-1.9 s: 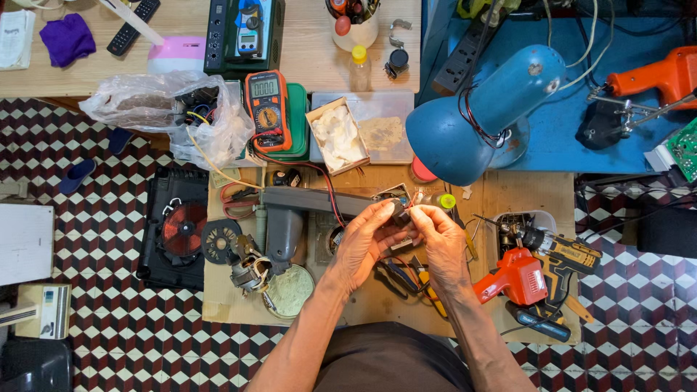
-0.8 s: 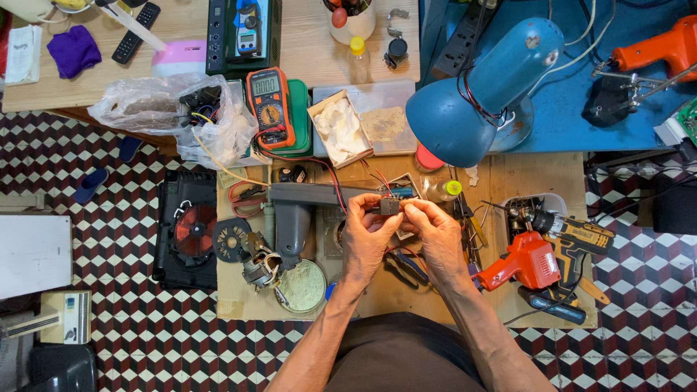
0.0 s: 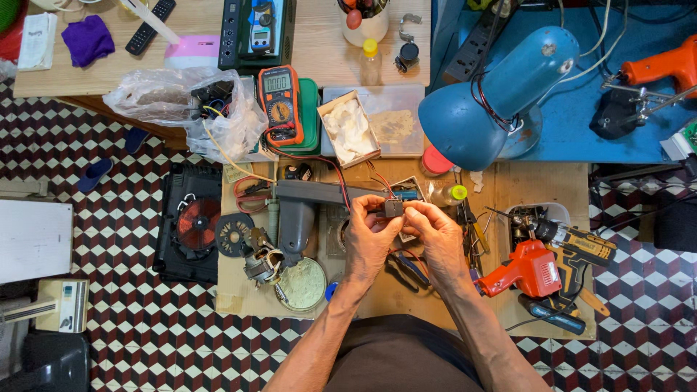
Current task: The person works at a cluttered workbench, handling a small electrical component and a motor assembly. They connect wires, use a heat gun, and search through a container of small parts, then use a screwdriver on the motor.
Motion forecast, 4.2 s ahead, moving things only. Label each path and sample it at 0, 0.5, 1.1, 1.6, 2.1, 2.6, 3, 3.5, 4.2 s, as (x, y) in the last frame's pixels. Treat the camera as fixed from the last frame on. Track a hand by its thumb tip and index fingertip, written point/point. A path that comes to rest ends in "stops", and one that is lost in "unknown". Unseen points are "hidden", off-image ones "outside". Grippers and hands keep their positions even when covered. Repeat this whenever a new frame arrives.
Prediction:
left hand: (401, 218)/(382, 201) (402, 221)/(383, 202) (397, 220)/(378, 204) (396, 220)/(379, 201) (398, 225)/(378, 193) (391, 220)/(390, 194) (381, 213)/(393, 211) (390, 219)/(393, 208) (396, 221)/(397, 209)
right hand: (413, 213)/(404, 208) (414, 211)/(406, 205) (404, 216)/(399, 206) (397, 215)/(398, 199) (412, 209)/(401, 204) (413, 213)/(407, 200) (407, 221)/(403, 214) (415, 214)/(406, 217) (411, 219)/(409, 223)

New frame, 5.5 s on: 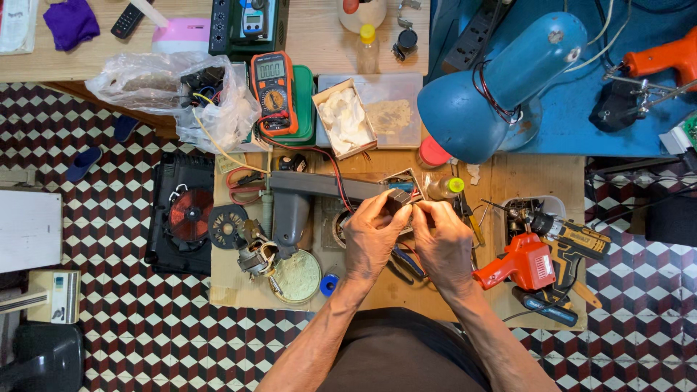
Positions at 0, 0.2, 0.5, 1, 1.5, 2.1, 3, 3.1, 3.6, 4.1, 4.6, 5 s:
small black capacitor with red wires: (399, 197) (402, 193) (405, 192) (402, 187) (397, 192) (350, 248) (241, 222) (201, 232) (183, 334) (200, 330) (200, 304) (38, 321)
fan motor assembly with gray stand: (289, 220) (289, 220) (289, 220) (289, 220) (289, 220) (289, 220) (289, 220) (289, 220) (285, 233) (298, 232) (277, 257) (210, 266)
left hand: (407, 209)/(396, 189) (409, 206)/(394, 184) (410, 205)/(396, 180) (407, 201)/(393, 178) (400, 208)/(375, 176) (342, 261)/(350, 240) (241, 235)/(245, 214) (199, 238)/(202, 221) (180, 336)/(191, 329) (194, 332)/(208, 327) (186, 308)/(205, 297) (19, 336)/(48, 305)
right hand: (416, 210)/(419, 205) (418, 208)/(421, 202) (421, 205)/(422, 194) (419, 193)/(407, 183) (419, 195)/(408, 184) (366, 244)/(350, 241) (329, 276)/(326, 282) (305, 265)/(311, 263) (291, 253)/(279, 241) (314, 256)/(308, 245) (276, 278)/(264, 254) (197, 304)/(170, 273)

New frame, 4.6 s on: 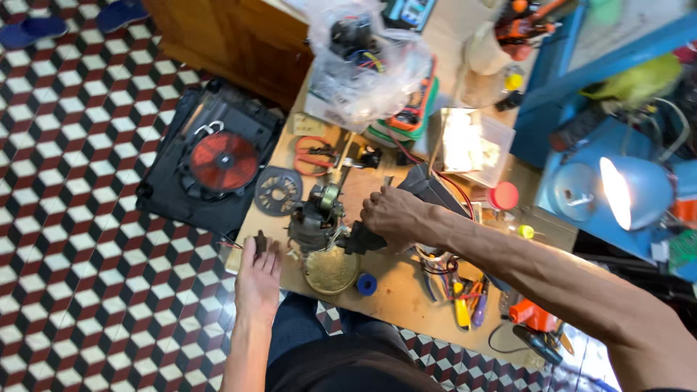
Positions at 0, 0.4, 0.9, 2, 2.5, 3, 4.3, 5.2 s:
small black capacitor with red wires: (259, 244) (196, 197) (152, 348) (423, 215) (430, 205) (415, 209) (424, 205) (473, 215)
fan motor assembly with gray stand: (381, 223) (388, 210) (445, 225) (472, 263) (461, 280) (459, 281) (440, 273) (451, 276)
left hand: (247, 243)/(260, 238) (176, 208)/(206, 181) outside/(182, 277) (434, 228)/(417, 205) (442, 219)/(425, 198) (429, 217)/(412, 204) (438, 214)/(421, 197) (488, 221)/(471, 208)
right hand: (393, 244)/(382, 217) (380, 245)/(379, 203) (420, 263)/(453, 204) (450, 270)/(485, 259) (442, 298)/(469, 290) (448, 298)/(471, 280) (443, 274)/(447, 248) (499, 246)/(494, 237)

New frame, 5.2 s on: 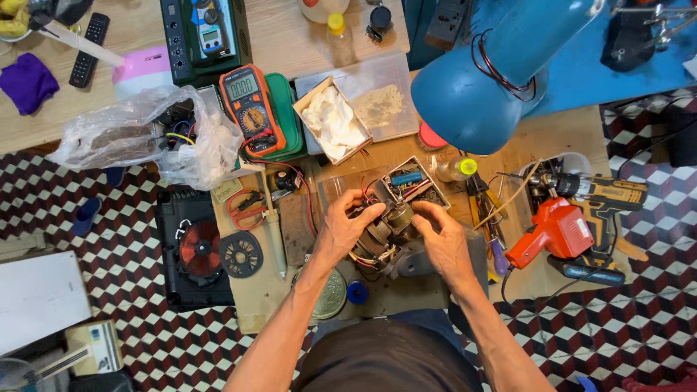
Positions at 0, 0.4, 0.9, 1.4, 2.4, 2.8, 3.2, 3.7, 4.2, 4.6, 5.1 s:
left hand: (379, 207)/(369, 194) (381, 204)/(369, 198) (385, 205)/(370, 202) (385, 228)/(371, 200) (359, 237)/(345, 196) (343, 218)/(351, 203) (349, 220)/(356, 206) (346, 221)/(355, 206) (349, 223)/(352, 205) (356, 217)/(356, 202) (372, 218)/(371, 204)
right hand: (416, 217)/(416, 204) (410, 209)/(406, 197) (404, 203)/(397, 191) (387, 212)/(384, 204) (385, 216)/(382, 206) (384, 214)/(381, 204) (381, 215)/(378, 205) (381, 216)/(379, 204) (378, 220)/(378, 207) (378, 224)/(382, 209) (380, 225)/(383, 202)

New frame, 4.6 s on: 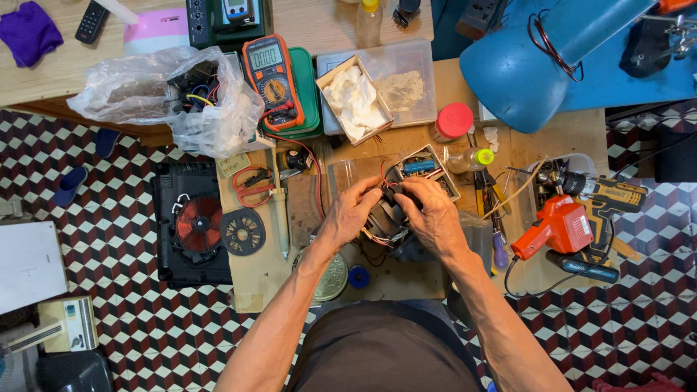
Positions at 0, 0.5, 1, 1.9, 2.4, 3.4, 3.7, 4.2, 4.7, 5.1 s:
small black capacitor with red wires: (387, 193) (381, 190) (381, 186) (384, 183) (382, 191) (385, 187) (392, 185) (399, 183) (394, 185) (398, 178)
left hand: (377, 192)/(376, 178) (393, 194)/(391, 181) (396, 189)/(393, 180) (400, 188)/(391, 163) (389, 203)/(392, 171) (367, 187)/(385, 173) (389, 194)/(388, 171) (414, 204)/(393, 168) (415, 193)/(394, 169) (410, 179)/(397, 177)
right hand: (400, 199)/(404, 185) (402, 201)/(407, 178) (438, 196)/(443, 175) (425, 186)/(421, 175) (431, 193)/(426, 166) (442, 197)/(442, 175) stops

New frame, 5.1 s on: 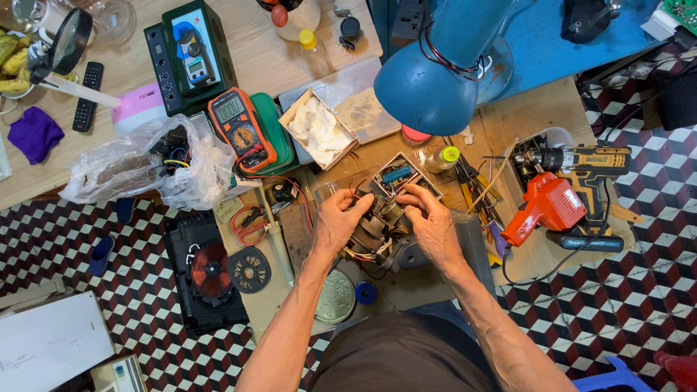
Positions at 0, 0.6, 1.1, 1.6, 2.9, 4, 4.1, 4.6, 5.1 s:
small black capacitor with red wires: (363, 199) (371, 209) (372, 210) (371, 209) (358, 196) (319, 210) (311, 215) (360, 249) (473, 289)
left hand: (371, 198)/(364, 198) (366, 200)/(366, 204) (365, 203)/(367, 201) (360, 201)/(368, 201) (369, 196)/(365, 196) (304, 209)/(322, 201) (292, 214)/(318, 208) (343, 246)/(363, 234) (468, 295)/(466, 268)
right hand: (409, 207)/(404, 186) (392, 204)/(381, 195) (389, 208)/(379, 200) (391, 208)/(379, 199) (399, 193)/(394, 186) (427, 228)/(433, 212) (419, 237)/(424, 224) (460, 288)/(465, 269) (583, 268)/(581, 250)

